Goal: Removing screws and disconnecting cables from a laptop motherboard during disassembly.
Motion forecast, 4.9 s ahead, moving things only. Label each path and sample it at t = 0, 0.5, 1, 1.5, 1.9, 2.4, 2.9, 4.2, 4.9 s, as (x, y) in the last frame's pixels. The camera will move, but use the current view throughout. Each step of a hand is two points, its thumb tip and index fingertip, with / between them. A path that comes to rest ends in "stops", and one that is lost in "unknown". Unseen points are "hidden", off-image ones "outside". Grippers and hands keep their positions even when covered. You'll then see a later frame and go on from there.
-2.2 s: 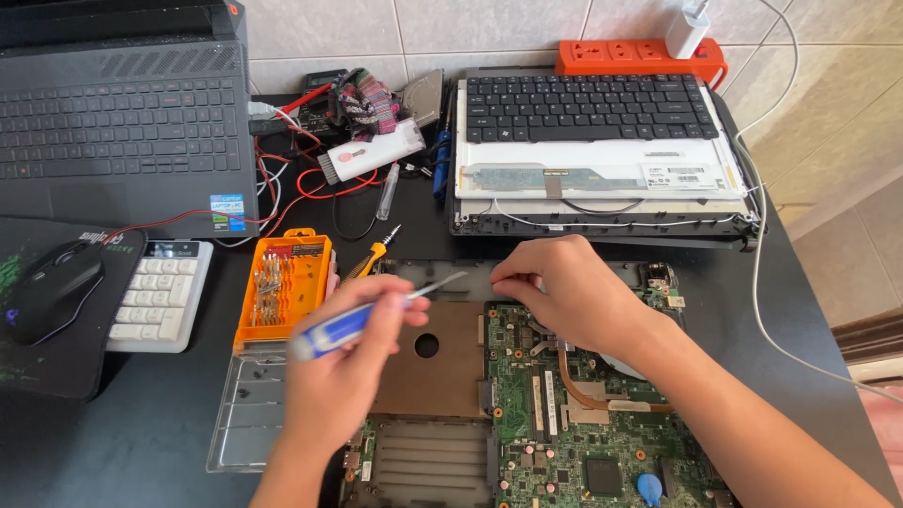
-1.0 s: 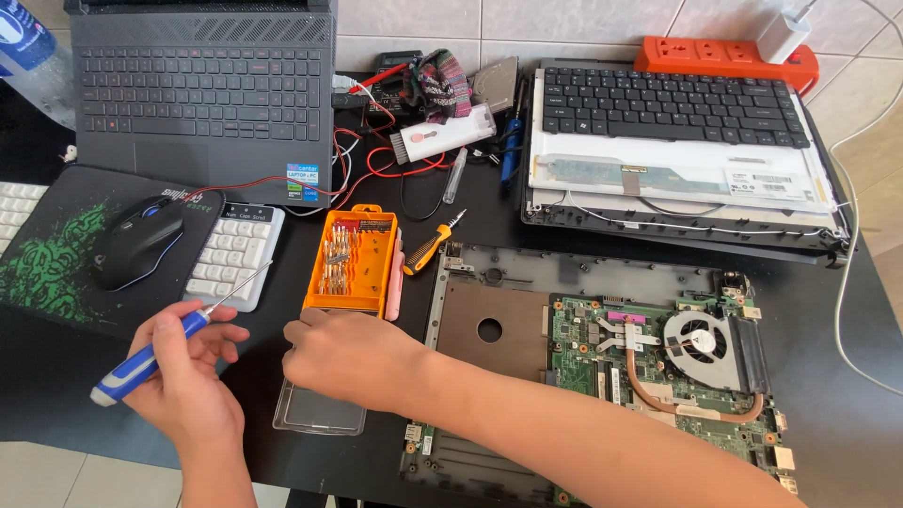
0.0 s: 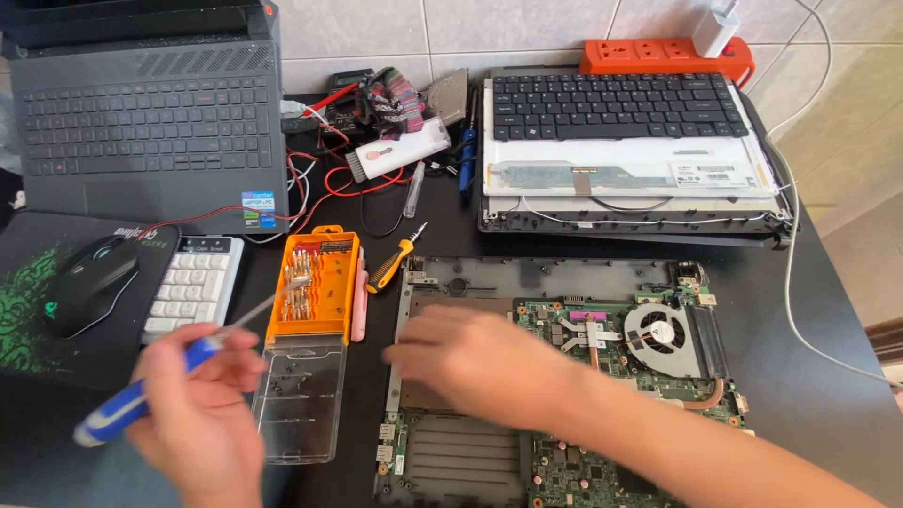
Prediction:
blue and grey screwdriver: (167, 373) (481, 314) (475, 312) (471, 312) (469, 286) (471, 288) (474, 292) (465, 298) (132, 378)
left hand: (170, 340)/(209, 329) (516, 299)/(523, 302) (510, 301)/(518, 302) (514, 296)/(522, 298) (503, 271)/(511, 277) (507, 276)/(516, 273) (512, 282)/(518, 282) (505, 285)/(514, 285) (142, 345)/(172, 337)
right hand: (415, 361)/(397, 363) (609, 277)/(595, 267) (593, 275)/(580, 265) (565, 287)/(554, 286) (587, 268)/(574, 265) (581, 267)/(564, 261) (571, 268)/(555, 254) (558, 277)/(546, 279) (421, 318)/(416, 321)

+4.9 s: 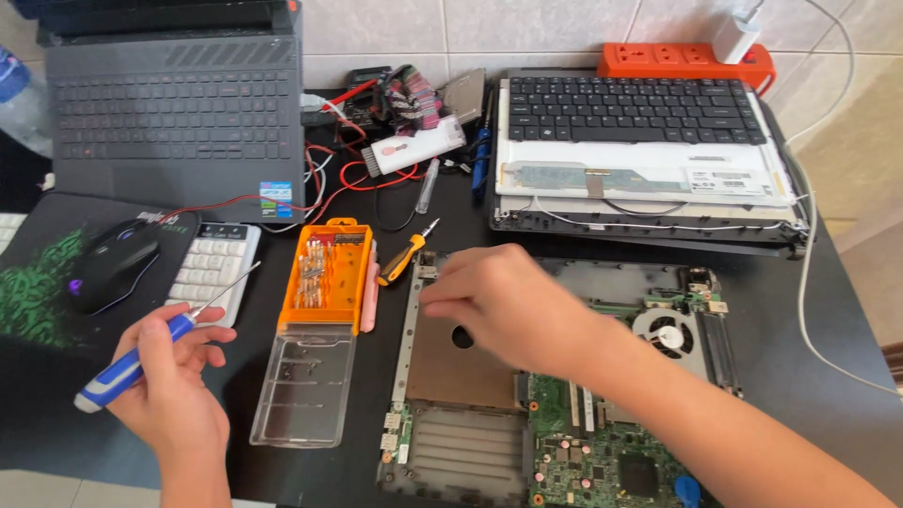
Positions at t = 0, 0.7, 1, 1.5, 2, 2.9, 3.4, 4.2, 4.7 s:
blue and grey screwdriver: (148, 353) (144, 365) (143, 365) (130, 357) (432, 349) (427, 349) (439, 351) (667, 302) (707, 313)
left hand: (158, 322)/(187, 316) (154, 327)/(179, 318) (152, 330)/(179, 323) (159, 320)/(150, 325) (464, 366)/(466, 363) (439, 346)/(461, 352) (448, 350)/(464, 352) (698, 340)/(654, 350) (707, 338)/(691, 343)
right hand: (428, 308)/(424, 311) (316, 369)/(304, 382) (315, 368)/(306, 380) (503, 458)/(489, 410) (743, 414)/(725, 393) (761, 425)/(751, 407) (766, 423)/(751, 409) (787, 341)/(771, 318) (724, 327)/(707, 282)

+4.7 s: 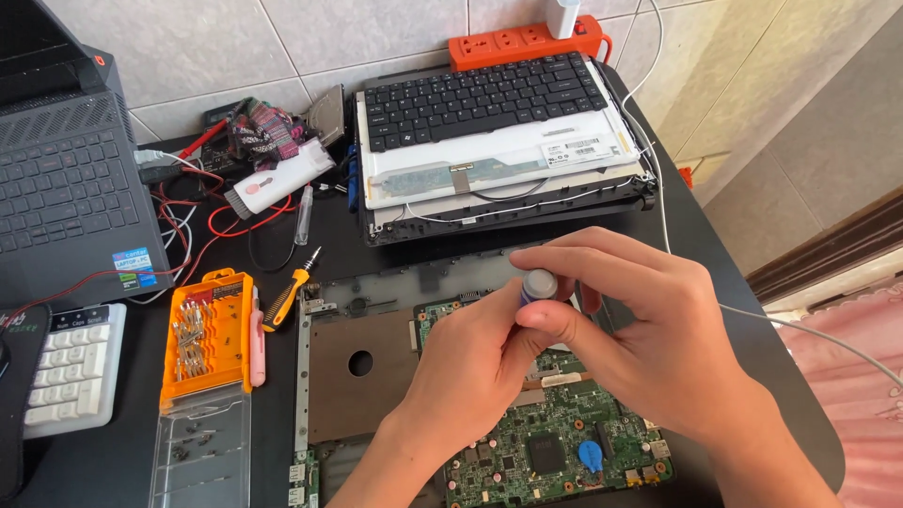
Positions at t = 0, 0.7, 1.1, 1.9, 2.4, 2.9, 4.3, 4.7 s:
blue and grey screwdriver: (536, 291) (555, 295) (543, 305) (549, 311) (550, 304) (549, 301) (551, 300) (543, 295)
left hand: (548, 313)/(547, 318) (553, 327)/(567, 305) (546, 335)/(554, 271) (572, 341)/(565, 320) (560, 338)/(564, 330) (545, 340)/(557, 333) (547, 336)/(561, 333) (545, 335)/(553, 335)
right hand: (530, 306)/(518, 264) (526, 316)/(548, 293) (561, 303)/(516, 256) (535, 323)/(524, 300) (540, 315)/(531, 264) (559, 300)/(526, 271) (561, 295)/(541, 252) (595, 285)/(566, 243)

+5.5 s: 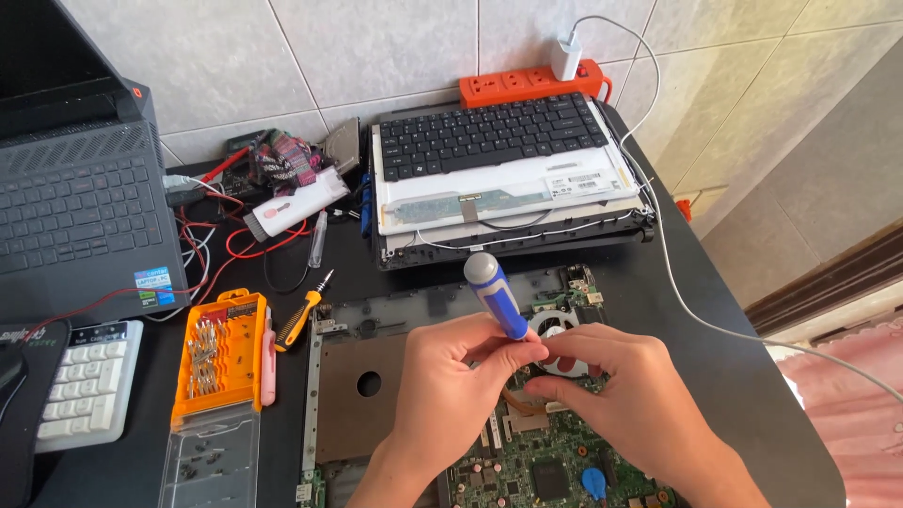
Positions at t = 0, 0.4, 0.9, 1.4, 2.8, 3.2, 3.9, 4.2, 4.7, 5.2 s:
blue and grey screwdriver: (502, 303) (494, 308) (470, 308) (469, 307) (655, 322) (677, 331) stops
left hand: (539, 342)/(542, 348) (537, 342)/(537, 346) (517, 329)/(520, 333) (516, 328)/(515, 334) (635, 351)/(647, 368) (628, 359)/(638, 380) (655, 363)/(651, 369) (641, 358)/(662, 360) (648, 362)/(665, 366) (649, 367)/(667, 365)
right hand: (533, 386)/(529, 365) (535, 370)/(527, 362) (523, 204)/(526, 213) (523, 189)/(524, 189) (653, 336)/(643, 294) (656, 348)/(670, 301) (660, 356)/(664, 306) (709, 322)/(679, 274) (702, 330)/(685, 285) (685, 344)/(692, 286)

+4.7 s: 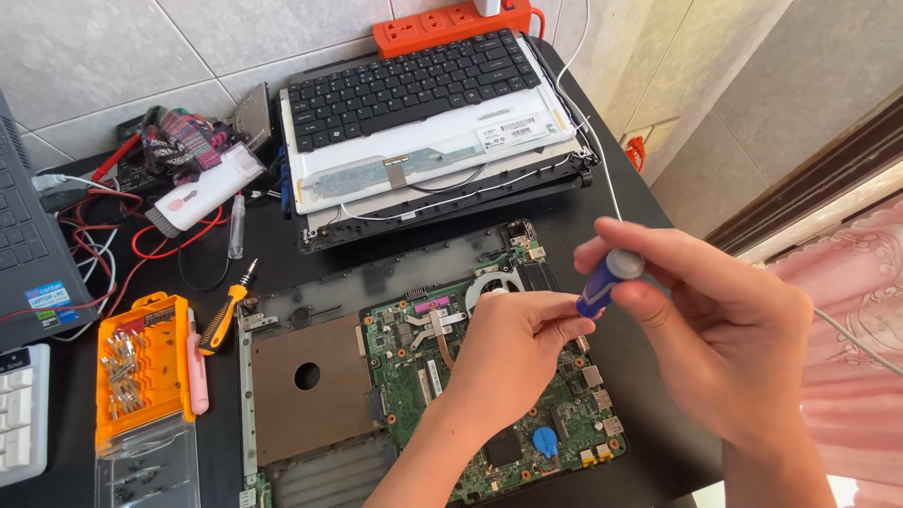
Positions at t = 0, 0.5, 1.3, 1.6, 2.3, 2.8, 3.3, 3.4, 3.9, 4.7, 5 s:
blue and grey screwdriver: (602, 286) (602, 285) (611, 282) (584, 286) (641, 295) (623, 290) (606, 286) (589, 282) (559, 260) (540, 250) (552, 247)
left hand: (585, 317)/(602, 318) (586, 321)/(604, 317) (583, 321)/(597, 316) (604, 318)/(567, 333) (599, 329)/(606, 333) (571, 324)/(600, 315) (572, 324)/(586, 324) (575, 321)/(579, 324) (572, 305)/(562, 320) (559, 297)/(555, 307) (566, 300)/(563, 309)
right hand: (620, 283)/(603, 234) (604, 299)/(610, 234) (610, 295)/(612, 218) (590, 320)/(602, 239) (597, 293)/(610, 228) (626, 285)/(620, 173) (678, 295)/(640, 184) (701, 284)/(643, 204) (581, 327)/(576, 323) (572, 336)/(581, 351) (579, 335)/(578, 345)

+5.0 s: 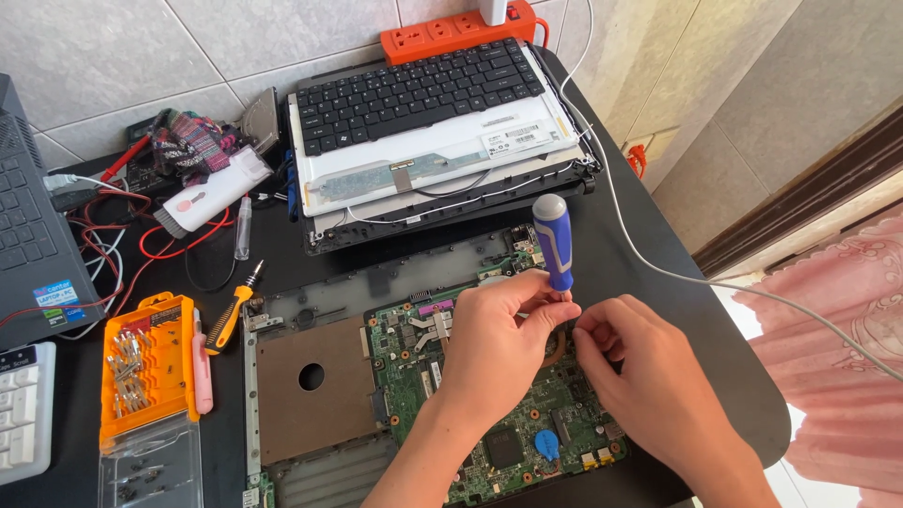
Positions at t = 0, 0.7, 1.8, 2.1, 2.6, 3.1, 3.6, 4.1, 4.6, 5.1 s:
blue and grey screwdriver: (557, 251) (581, 271) (504, 260) (408, 248) (402, 252) (413, 251) (566, 269) (541, 196) (514, 202) (516, 204)
left hand: (572, 304)/(568, 312) (584, 312)/(582, 319) (539, 297)/(538, 304) (463, 283)/(464, 289) (454, 288)/(458, 291) (464, 289)/(465, 296) (564, 315)/(564, 332) (534, 247)/(540, 250) (505, 246)/(519, 257) (505, 249)/(518, 256)
right hand: (583, 339)/(582, 349) (592, 327)/(577, 328) (548, 312)/(548, 316) (488, 205)/(471, 205) (461, 153)/(449, 141) (478, 160)/(467, 143) (595, 241)/(538, 221) (517, 199)/(529, 139) (483, 196)/(504, 162) (494, 192)/(495, 161)

